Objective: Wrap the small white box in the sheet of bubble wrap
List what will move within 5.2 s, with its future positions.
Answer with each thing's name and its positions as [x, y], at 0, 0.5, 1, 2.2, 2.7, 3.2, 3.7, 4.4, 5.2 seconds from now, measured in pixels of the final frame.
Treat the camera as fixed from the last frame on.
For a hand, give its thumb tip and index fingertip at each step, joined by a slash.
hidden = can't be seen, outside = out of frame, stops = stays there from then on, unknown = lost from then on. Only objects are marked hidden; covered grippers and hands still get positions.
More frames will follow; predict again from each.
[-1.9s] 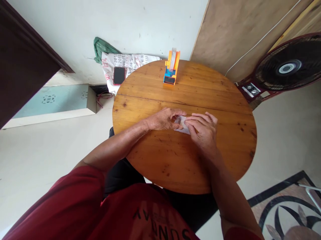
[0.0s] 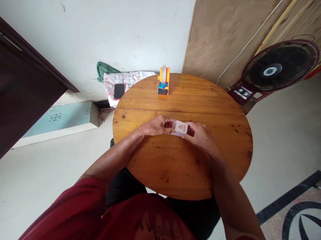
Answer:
small white box with red logo: [181, 128] [181, 127] [180, 127] [181, 127] [180, 127] [181, 126] [180, 127] [180, 128] [176, 137]
left hand: [174, 134]/[178, 127] [172, 131]/[178, 122] [173, 131]/[176, 130] [173, 131]/[178, 123] [174, 133]/[178, 128] [177, 135]/[179, 115] [179, 134]/[181, 113] [182, 133]/[181, 115] [183, 130]/[185, 114]
right hand: [184, 134]/[184, 128] [185, 135]/[183, 125] [184, 134]/[181, 126] [187, 137]/[186, 121] [183, 135]/[181, 126] [187, 129]/[185, 126] [183, 127]/[182, 126] [187, 124]/[185, 126] [202, 115]/[199, 118]

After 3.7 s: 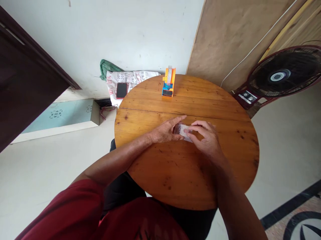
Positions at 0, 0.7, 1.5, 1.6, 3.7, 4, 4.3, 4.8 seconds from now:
small white box with red logo: [186, 132] [186, 133] [182, 143] [182, 143] [182, 143] [179, 140] [178, 135] [178, 134]
pink bubble wrap sheet: [184, 133] [186, 133] [188, 136] [189, 135] [185, 129] [184, 126] [183, 125] [181, 126]
left hand: [183, 138]/[186, 116] [187, 138]/[186, 118] [189, 135]/[191, 117] [189, 132]/[191, 122] unknown
right hand: [188, 131]/[187, 130] [193, 128]/[190, 130] [209, 119]/[205, 123] [208, 118]/[205, 122] [197, 114]/[187, 117] [202, 113]/[196, 117] [206, 113]/[203, 118] [197, 121]/[200, 116]

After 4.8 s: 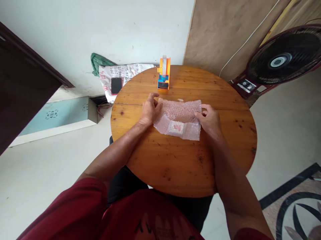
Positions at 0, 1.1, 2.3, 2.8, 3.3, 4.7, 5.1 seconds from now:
small white box with red logo: [176, 127] [176, 127] [175, 127] [188, 122] hidden [224, 124] [224, 124]
pink bubble wrap sheet: [179, 119] [175, 126] [172, 130] [171, 131] [172, 132] [170, 125] [175, 125]
right hand: [195, 113]/[197, 108] [194, 116]/[196, 106] [183, 129]/[180, 122] [190, 127]/[190, 123] unknown

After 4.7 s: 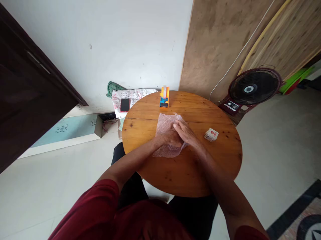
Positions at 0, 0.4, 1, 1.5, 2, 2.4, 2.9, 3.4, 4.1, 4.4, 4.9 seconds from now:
left hand: [185, 137]/[185, 132] [173, 149]/[174, 129] [169, 137]/[168, 126] [165, 141]/[168, 126] [167, 136]/[168, 127] [188, 142]/[188, 128] [188, 144]/[189, 131] [176, 139]/[170, 124] [167, 129]/[164, 120] [171, 137]/[168, 126] [180, 151]/[179, 137]
right hand: [175, 126]/[173, 123] [179, 142]/[182, 125] [187, 146]/[185, 126] [186, 146]/[185, 129] [186, 146]/[187, 130] [187, 138]/[184, 127] [182, 123]/[182, 119] [180, 127]/[181, 118] stops

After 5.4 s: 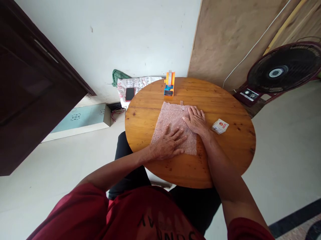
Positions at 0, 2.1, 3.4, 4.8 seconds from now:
small white box with red logo: [220, 127] [211, 107] [177, 124] hidden
left hand: [184, 152]/[187, 137] [205, 116]/[213, 108] [173, 130]/[180, 120] unknown

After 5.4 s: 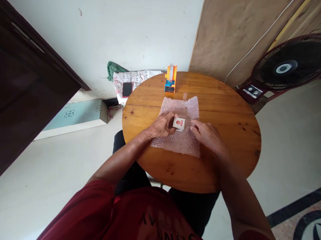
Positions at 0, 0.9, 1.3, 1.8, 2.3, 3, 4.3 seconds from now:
pink bubble wrap sheet: [178, 127] [177, 128] [177, 128] [178, 127] [178, 127] [182, 121] [175, 122]
left hand: [174, 128]/[177, 120] [174, 132]/[178, 123] [174, 132]/[177, 122] [175, 156]/[174, 147] [171, 151]/[168, 152] [173, 126]/[174, 127] [165, 137]/[168, 141]
right hand: [193, 127]/[190, 126] [192, 130]/[190, 127] [192, 130]/[193, 130] [192, 130]/[194, 131] [192, 128]/[191, 130] [198, 121]/[188, 124] [183, 131]/[181, 121]

